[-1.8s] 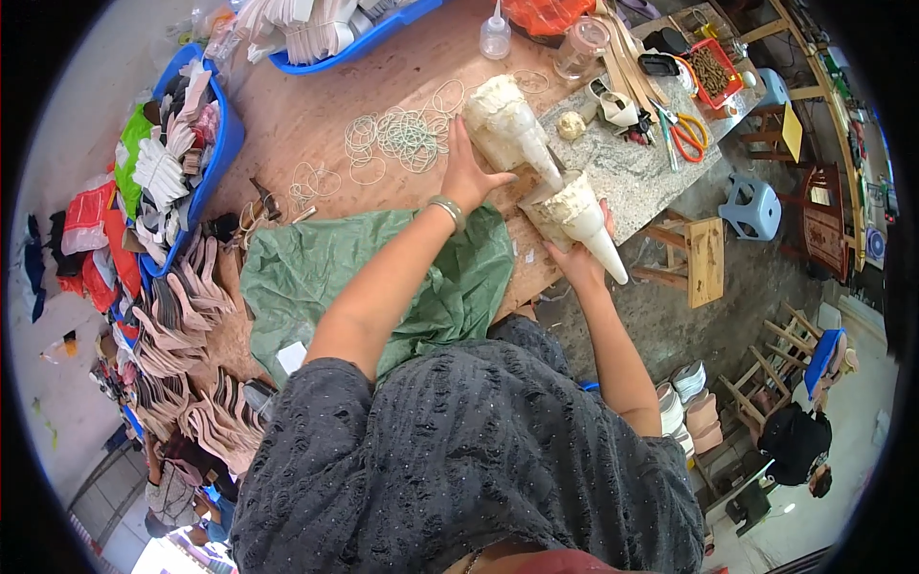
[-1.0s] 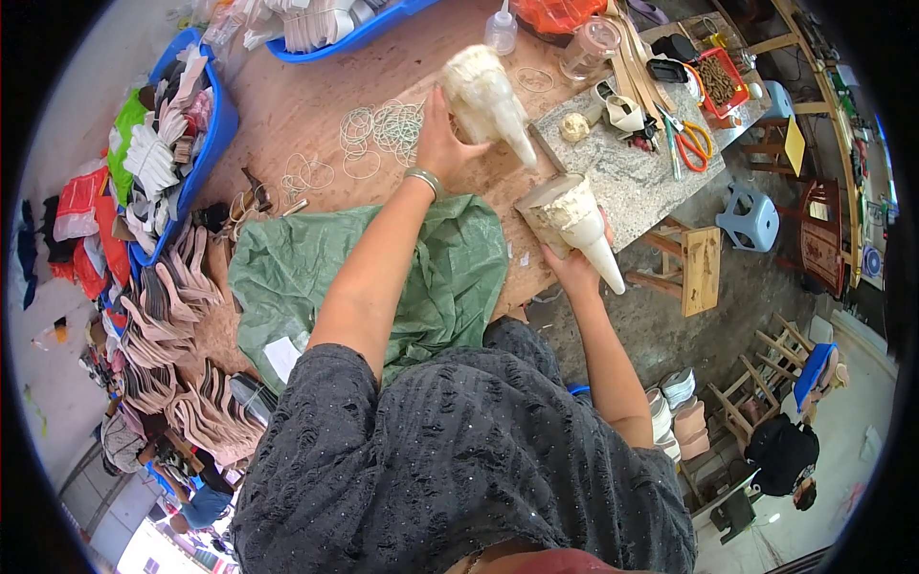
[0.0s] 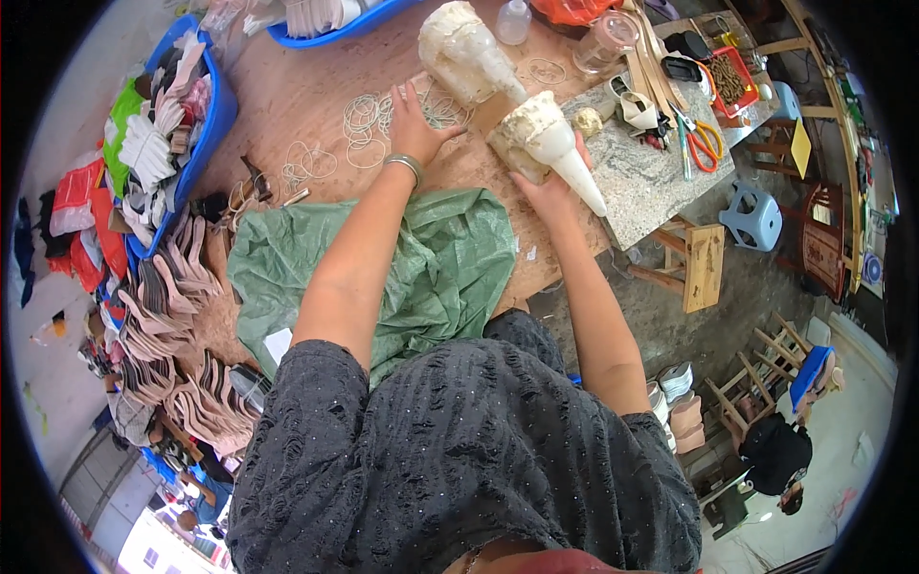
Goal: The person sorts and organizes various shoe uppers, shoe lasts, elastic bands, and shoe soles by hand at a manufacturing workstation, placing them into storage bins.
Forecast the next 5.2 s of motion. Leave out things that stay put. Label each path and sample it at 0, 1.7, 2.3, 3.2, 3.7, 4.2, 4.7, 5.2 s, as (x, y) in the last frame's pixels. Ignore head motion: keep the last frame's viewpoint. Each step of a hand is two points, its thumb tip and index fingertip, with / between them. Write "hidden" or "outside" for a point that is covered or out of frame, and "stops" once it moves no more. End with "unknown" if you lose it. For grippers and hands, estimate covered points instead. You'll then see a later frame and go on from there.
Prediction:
green woven sack: (391, 280) (335, 282) (306, 304) (352, 296) (320, 327) (342, 320) (356, 336) (352, 326)
patterned pen: (296, 197) (296, 197) (296, 197) (296, 197) (282, 208) (397, 213) (629, 173) (619, 234)
small bunch of pale rubber bands: (307, 162) (288, 175) (336, 170) hidden hidden hidden hidden hidden
left hand: (468, 128)/(408, 77) (332, 148)/(318, 141) (379, 156)/(377, 138) (366, 306)/(359, 295) (378, 364)/(368, 352) (373, 362)/(368, 347) (436, 326)/(423, 279) (415, 376)/(409, 358)
right hand: (516, 178)/(563, 136) (442, 209)/(434, 192) (443, 240)/(436, 216) (400, 341)/(389, 336) (300, 199)/(300, 185) (431, 224)/(439, 212) (633, 188)/(639, 190) (522, 259)/(515, 246)

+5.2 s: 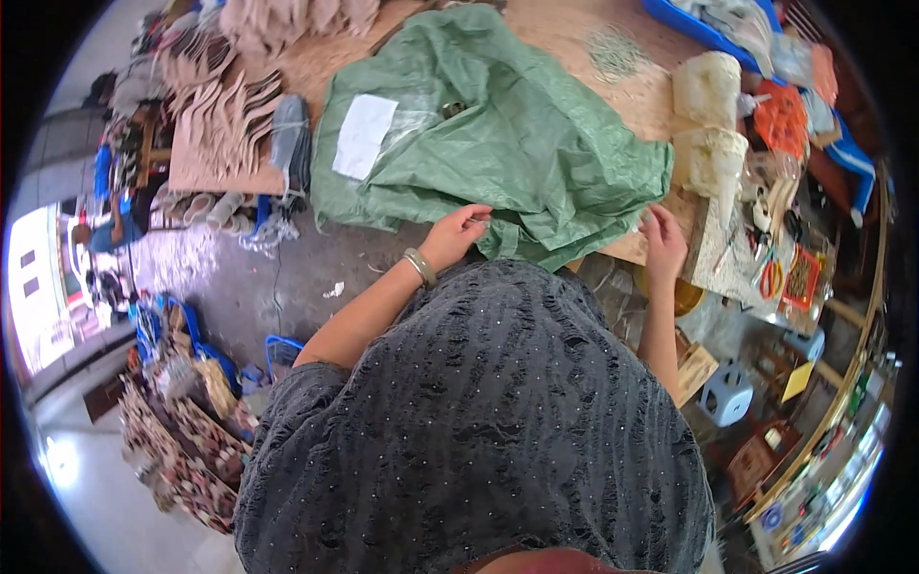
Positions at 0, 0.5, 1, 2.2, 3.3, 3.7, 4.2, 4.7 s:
green woven sack: (481, 141) (462, 142) (482, 121) (479, 133) (490, 138) (490, 138) (490, 138) (494, 150)
white paper note: (365, 136) (365, 136) (365, 136) (358, 142) (341, 215) (393, 315) (419, 285) hidden
small dark tape roll: (454, 110) (454, 110) (454, 110) (454, 110) (454, 110) (454, 110) (454, 110) (487, 98)
left hand: (484, 227)/(491, 211) (440, 255)/(437, 240) (380, 182)/(378, 175) (358, 126)/(354, 127) (327, 232)/(340, 224) (345, 315)/(371, 302) (411, 243)/(415, 237) (460, 255)/(453, 263)
right hand: (651, 216)/(651, 206) (458, 196)/(435, 161) (548, 199)/(542, 199) (520, 195)/(522, 194) (513, 202)/(512, 191) (464, 138)/(461, 127) (467, 96)/(460, 79) (494, 115)/(496, 94)

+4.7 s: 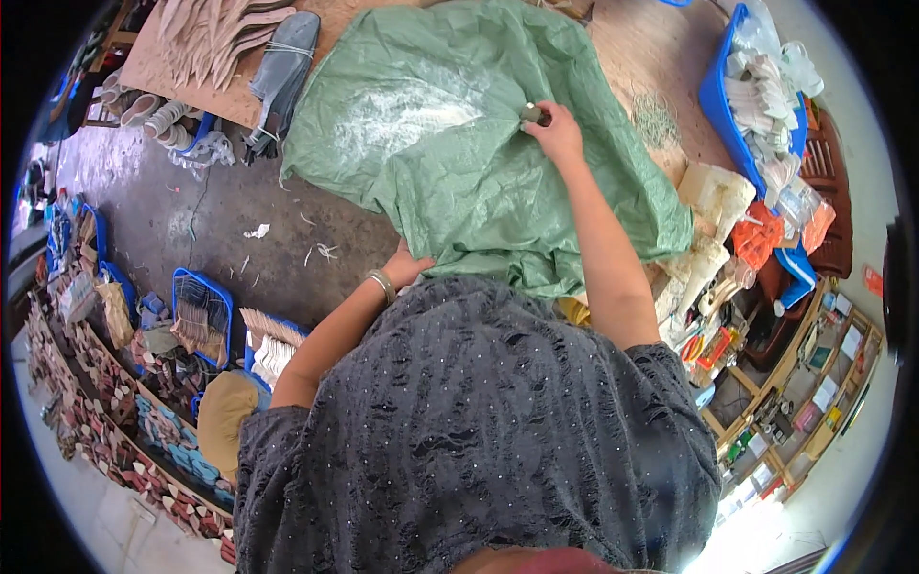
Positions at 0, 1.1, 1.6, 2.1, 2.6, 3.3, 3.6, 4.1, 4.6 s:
green woven sack: (481, 143) (486, 145) (489, 145) (493, 153) (490, 145) (484, 135) (483, 139) (501, 186) (463, 239)
small dark tape roll: (533, 116) (475, 109) (464, 110) (497, 112) (485, 125) (479, 135) (479, 135) (479, 135) hidden
left hand: (434, 257)/(419, 257) (468, 296)/(461, 272) (475, 297)/(460, 296) (465, 298)/(446, 298) (468, 297)/(451, 302) (466, 291)/(455, 284) (449, 293)/(443, 284) (417, 356)/(411, 348) (373, 402)/(371, 399)
right hand: (524, 130)/(534, 109) (477, 109)/(469, 87) (477, 114)/(469, 99) (495, 129)/(495, 100) (495, 135)/(489, 104) (612, 146)/(622, 140) (642, 218)/(642, 207) (668, 354)/(673, 329) (537, 423)/(531, 407)

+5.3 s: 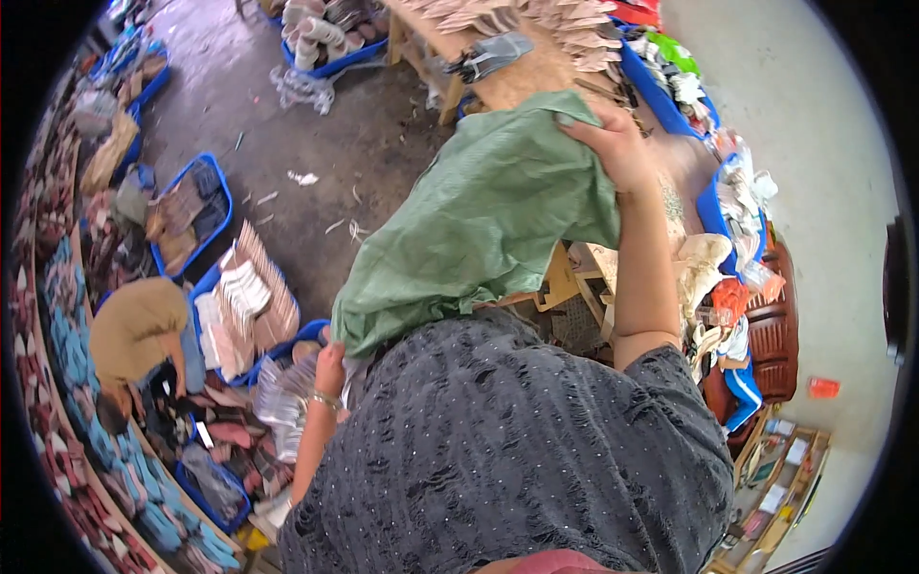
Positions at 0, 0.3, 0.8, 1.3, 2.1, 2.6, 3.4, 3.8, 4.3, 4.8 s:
green woven sack: (481, 215) (489, 184) (607, 189) (690, 227) (716, 70) (700, 37) (674, 45) stops
white paper note: hidden (345, 377) (420, 252) (515, 113) (626, 39) (655, 23) (627, 124) (624, 177) (583, 172) (525, 130)
left hand: (338, 343)/(347, 340) (328, 317)/(353, 312) (344, 189)/(403, 193) (576, 84)/(577, 99) outside outside/(662, 4) (630, 120)/(624, 122) (611, 169)/(609, 167) (578, 156)/(566, 157) (433, 149)/(438, 159)
right hand: (570, 127)/(558, 114) (602, 70)/(589, 59) (776, 194)/(767, 172) (843, 293)/(835, 284) (846, 181)/(844, 180) (794, 76)/(808, 80) (653, 183)/(663, 171) (626, 196)/(627, 181) (602, 190)/(601, 186) (581, 133)/(574, 133)

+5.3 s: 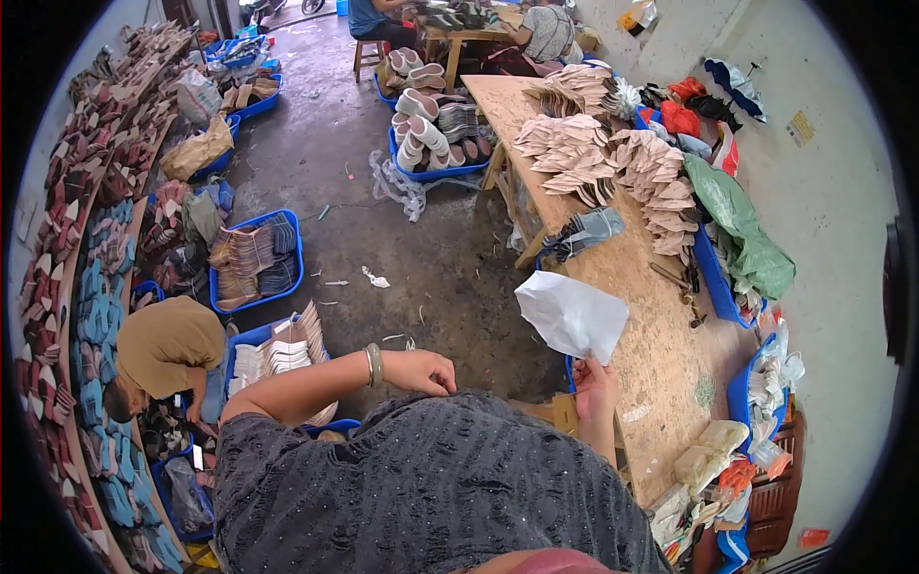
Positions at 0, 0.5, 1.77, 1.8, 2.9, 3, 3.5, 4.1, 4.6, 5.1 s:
white paper note: (573, 316) (596, 294) (660, 380) (660, 377) (652, 410) (656, 418) (648, 480) (659, 480) stops
patterned pen: hidden hidden (667, 519) (667, 519) (667, 519) (667, 519) (667, 519) (672, 513) (676, 479) (682, 477)
left hand: (446, 396)/(452, 394) (475, 356)/(481, 342) (639, 376)/(632, 389) (642, 364)/(640, 383) (650, 388)/(643, 389) (649, 395)/(641, 390) (633, 390)/(629, 386) (590, 373)/(586, 369) (581, 379)/(578, 376) (623, 365)/(618, 374)
right hand: (593, 355)/(592, 348) (629, 331)/(625, 326) (650, 393)/(647, 386) (648, 392)/(645, 386) (640, 428)/(635, 424) (641, 436)/(637, 431) (630, 492)/(627, 494) (652, 513)/(650, 516) (639, 482)/(643, 486) (635, 397)/(632, 393)

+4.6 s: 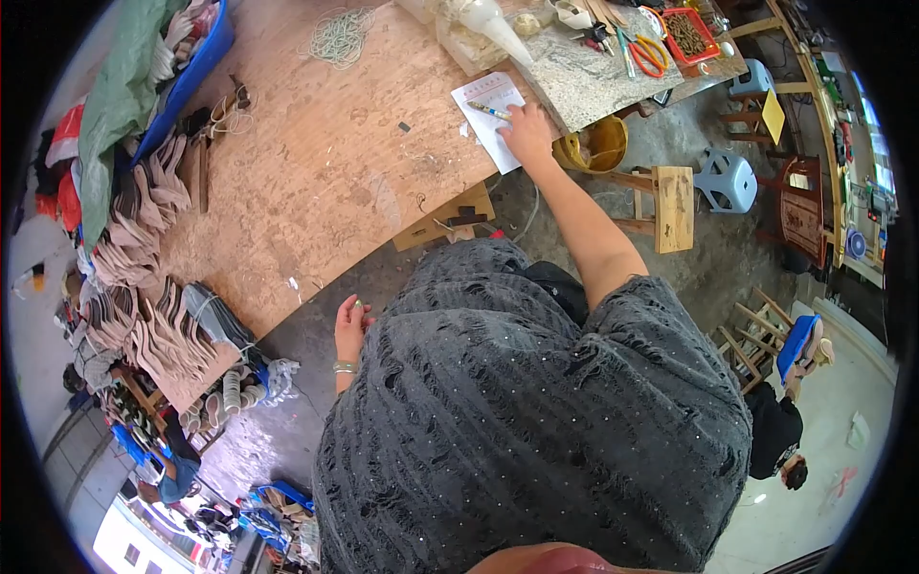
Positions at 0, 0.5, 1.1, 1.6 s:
patterned pen: (490, 110) (482, 130) hidden hidden
left hand: (357, 305)/(355, 296) (317, 310)/(331, 289) (318, 451)/(306, 412) (418, 500)/(411, 486)
right hand: (500, 130)/(509, 119) (347, 309)/(344, 296) (321, 456)/(304, 447) (385, 571)/(392, 552)

